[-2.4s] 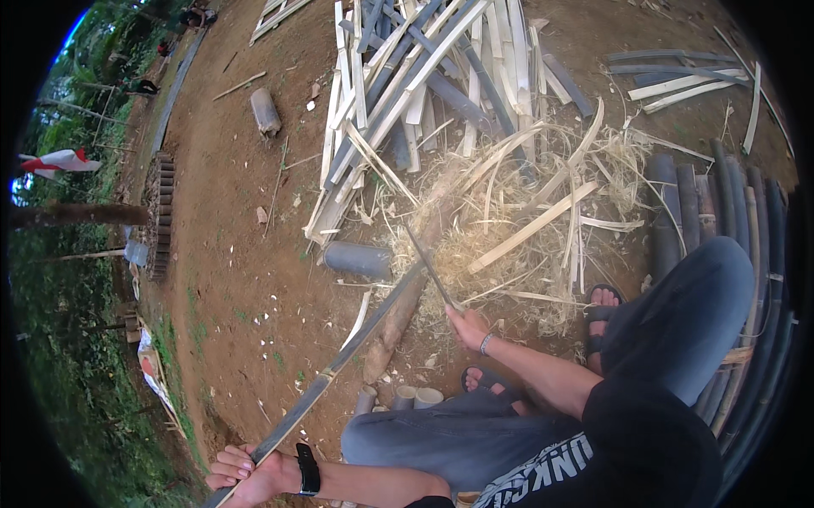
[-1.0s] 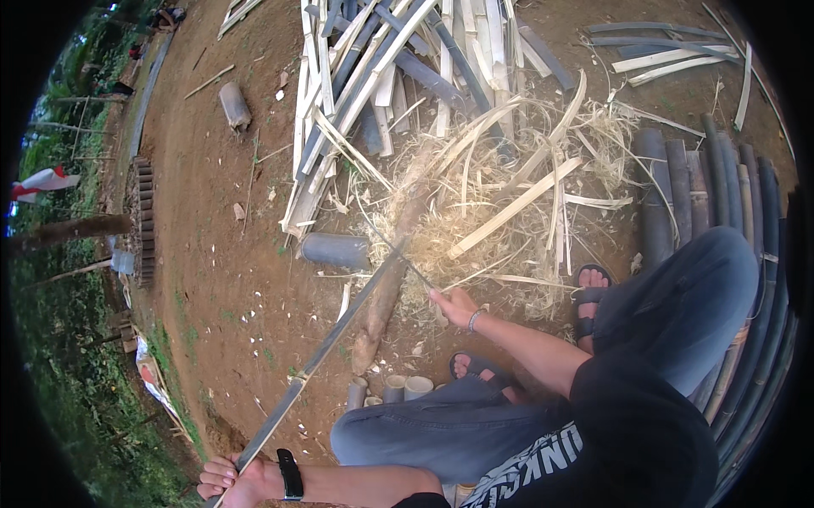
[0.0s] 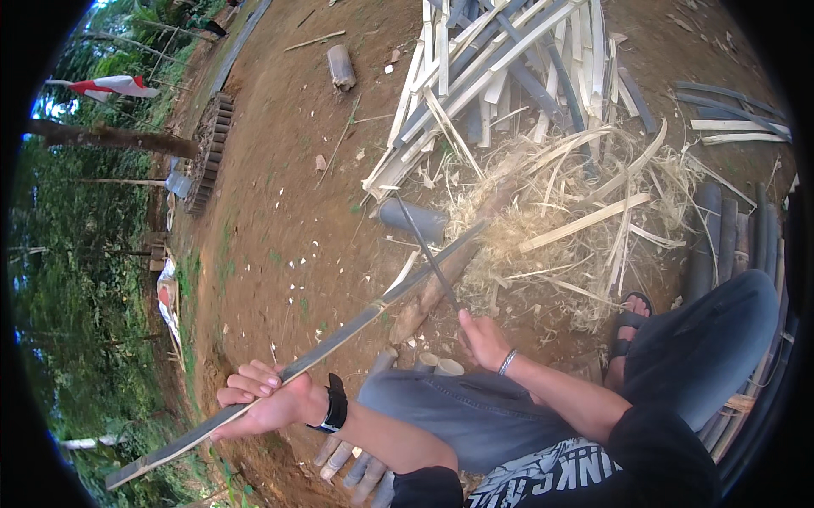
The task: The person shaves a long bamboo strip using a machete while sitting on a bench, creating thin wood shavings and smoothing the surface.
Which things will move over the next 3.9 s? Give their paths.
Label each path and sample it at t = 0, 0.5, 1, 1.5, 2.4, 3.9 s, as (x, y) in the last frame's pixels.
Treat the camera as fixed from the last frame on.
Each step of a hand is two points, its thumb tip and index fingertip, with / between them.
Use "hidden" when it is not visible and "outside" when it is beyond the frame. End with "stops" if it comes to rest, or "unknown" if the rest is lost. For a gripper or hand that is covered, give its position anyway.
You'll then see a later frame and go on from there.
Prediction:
long bamboo strip: (333, 340) (329, 341) (334, 337) (324, 357) (335, 350) (346, 334)
machete: (430, 258) (420, 274) (427, 258) (411, 299) (433, 293) (437, 285)
right hand: (457, 314)/(468, 352) (463, 317)/(481, 346) (458, 317)/(479, 349) (452, 341)/(477, 363) (460, 331)/(481, 356) (464, 317)/(489, 339)

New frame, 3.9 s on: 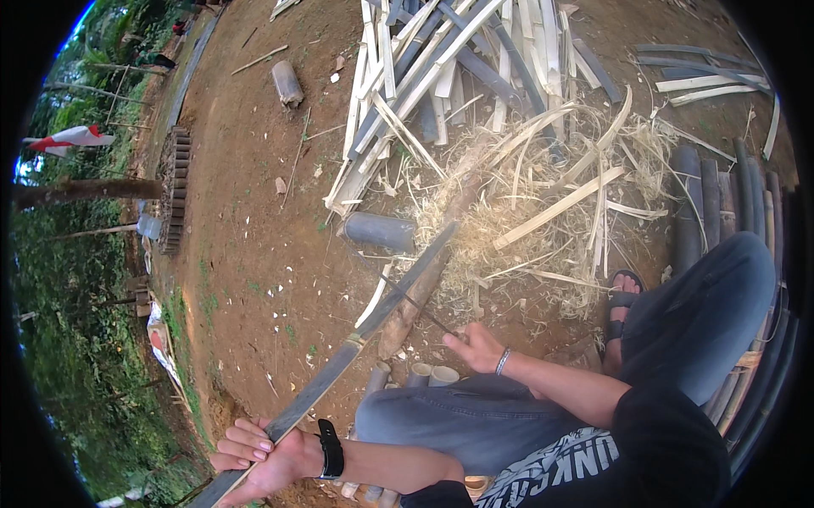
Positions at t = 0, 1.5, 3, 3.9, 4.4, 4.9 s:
long bamboo strip: (324, 377) (322, 369) (328, 348) stops
machete: (413, 302) (429, 253) (434, 272) (460, 253) (455, 256) (467, 234)
left hand: (223, 507)/(247, 466) (218, 496)/(239, 457) (209, 487)/(227, 443) (202, 476)/(226, 435) stops
right hand: (446, 331)/(477, 347) (455, 300)/(473, 331) (451, 320)/(460, 321) (471, 301)/(481, 304) (473, 299)/(485, 303) (488, 289)/(500, 293)

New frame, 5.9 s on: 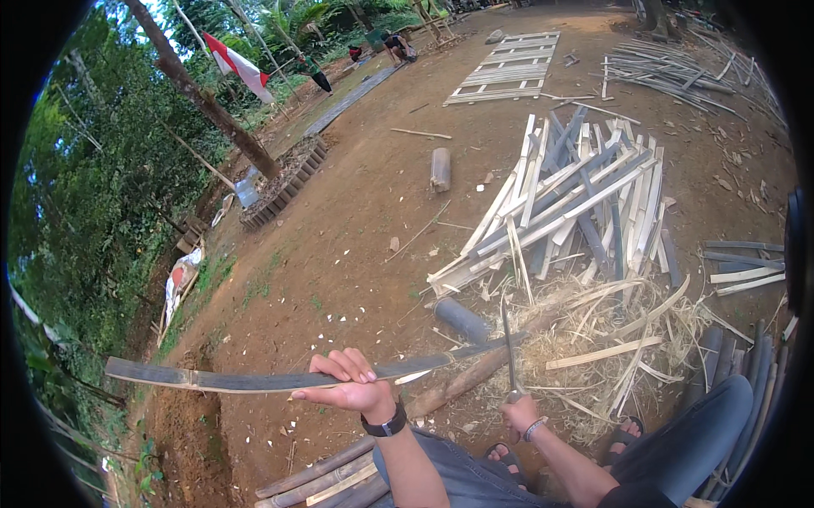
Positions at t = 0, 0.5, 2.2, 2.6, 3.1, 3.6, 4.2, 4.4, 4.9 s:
long bamboo strip: (333, 378) (336, 371) (403, 361) (361, 367) (356, 370) (368, 374) (392, 364) stops
machete: (510, 349) (568, 323) (606, 291) (559, 286) (483, 352) (439, 352) (507, 336) (437, 361) (487, 355)
left hand: (290, 389)/(339, 376) (273, 382)/(314, 374) (270, 380)/(316, 365) (277, 379)/(321, 366) (278, 387)/(316, 368) (272, 395)/(310, 377) (277, 388)/(318, 371) (268, 388)/(309, 373) (267, 385)/(309, 370)
right hand: (500, 406)/(504, 410) (572, 372)/(580, 377) (657, 319)/(662, 318) (581, 336)/(590, 340) (512, 391)/(510, 420) (477, 398)/(481, 418) (508, 380)/(502, 411) (480, 396)/(486, 425) (500, 388)/(502, 415)

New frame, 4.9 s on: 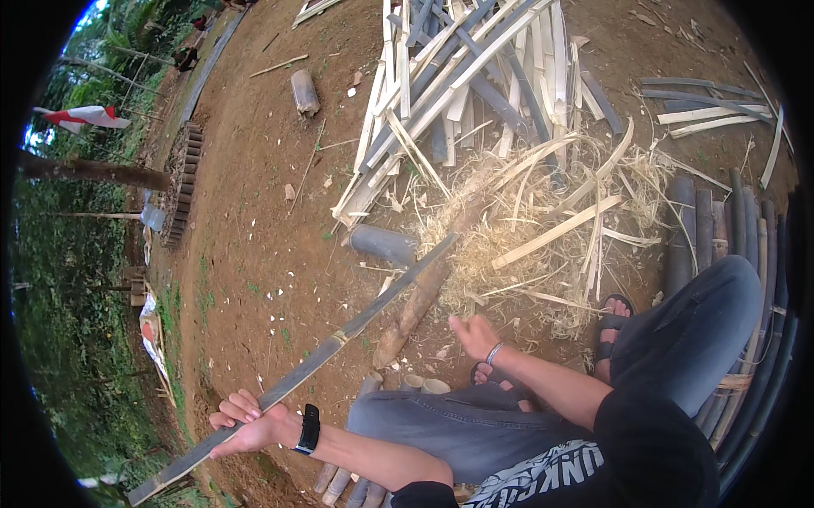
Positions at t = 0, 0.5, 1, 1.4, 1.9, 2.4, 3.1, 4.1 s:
long bamboo strip: (303, 370) (315, 360) (314, 360) (310, 363) (301, 370) (303, 370) (310, 364) (322, 344)
machete: (420, 286) (460, 251) (416, 282) (356, 309) (347, 319) (347, 329) (405, 298) (448, 266)
left hand: (211, 457)/(232, 422) (209, 456)/(230, 418) (205, 458)/(228, 421) (206, 460)/(228, 421) (208, 461)/(230, 422) (207, 463)/(230, 424) (204, 461)/(227, 424) (194, 452)/(216, 415)
right hand: (448, 319)/(466, 343) (467, 292)/(479, 321) (451, 309)/(468, 336) (410, 344)/(428, 363) (406, 365)/(428, 379) (419, 356)/(439, 373) (438, 326)/(456, 351) (461, 295)/(473, 319)

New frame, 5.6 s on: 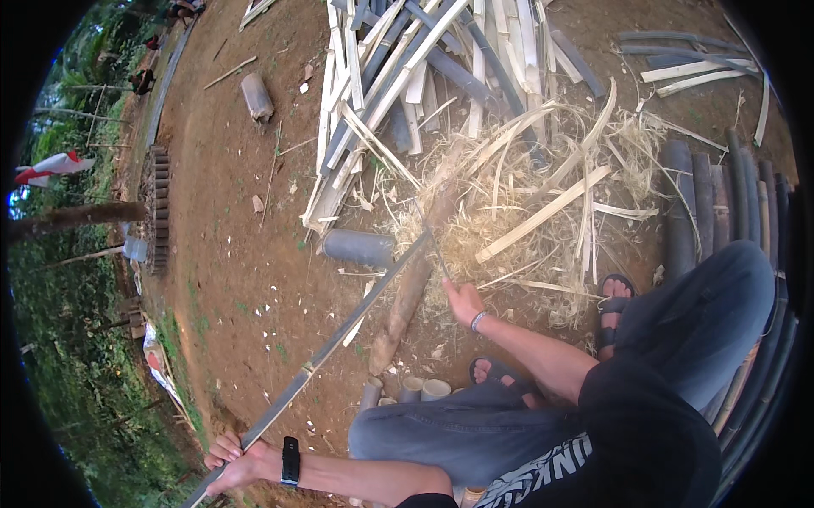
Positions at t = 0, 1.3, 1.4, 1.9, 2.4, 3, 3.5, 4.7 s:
long bamboo strip: hidden (290, 387) (284, 411) (285, 403) (286, 428) (264, 450) (266, 467) (260, 493)
machete: (436, 248) (402, 294) (392, 290) (398, 262) (389, 313) (354, 333) (314, 372) (347, 326)
right hand: (441, 282)/(458, 311) (422, 335)/(443, 357) (420, 331)/(438, 355) (419, 318)/(435, 346) (420, 350)/(445, 369) (401, 379)/(433, 389) (380, 421)/(414, 423) (417, 383)/(439, 407)

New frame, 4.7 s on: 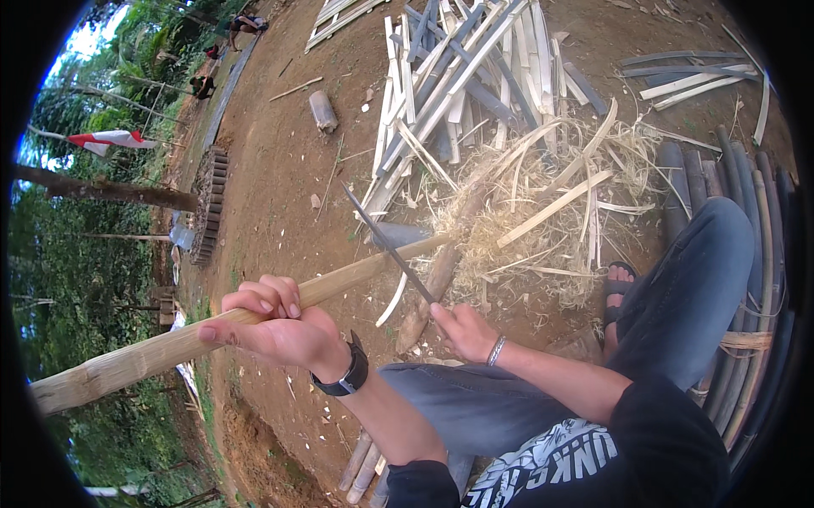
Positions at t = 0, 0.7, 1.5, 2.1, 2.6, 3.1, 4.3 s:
long bamboo strip: (305, 293) (307, 274) (308, 286) (309, 295) (309, 298) (307, 292) (294, 298)
machete: (392, 251) (406, 238) (428, 236) (390, 250) (405, 242) (415, 248) (355, 278)
left hand: (200, 342)/(259, 314) (188, 321)/(248, 302) (187, 337)/(250, 319) (189, 354)/(241, 334) (189, 357)/(238, 338) (185, 350)/(233, 332) (185, 352)/(236, 334)
right hand: (439, 304)/(455, 341) (442, 285)/(457, 320) (446, 271)/(456, 308) (434, 287)/(457, 316) (430, 285)/(449, 318) (439, 286)/(461, 312) (411, 311)/(439, 331)

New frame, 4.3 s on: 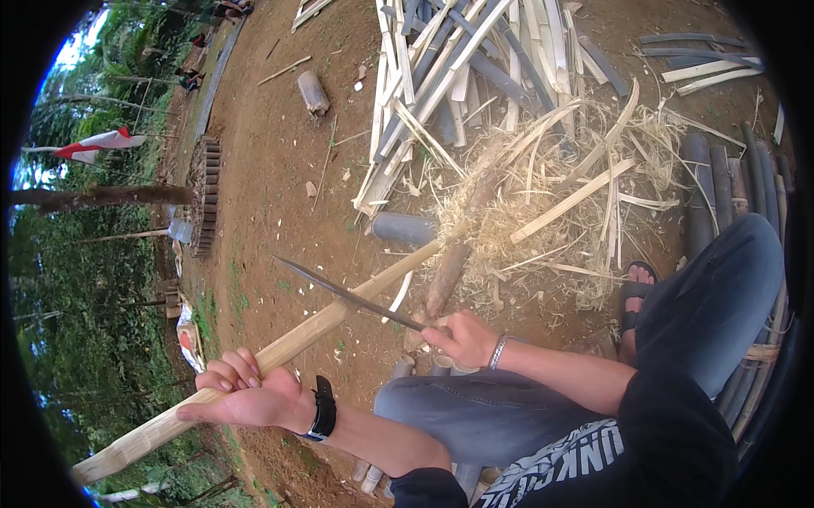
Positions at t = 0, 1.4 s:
machete: (355, 298) (327, 289)
right hand: (420, 335)/(450, 349) (404, 340)/(439, 357)

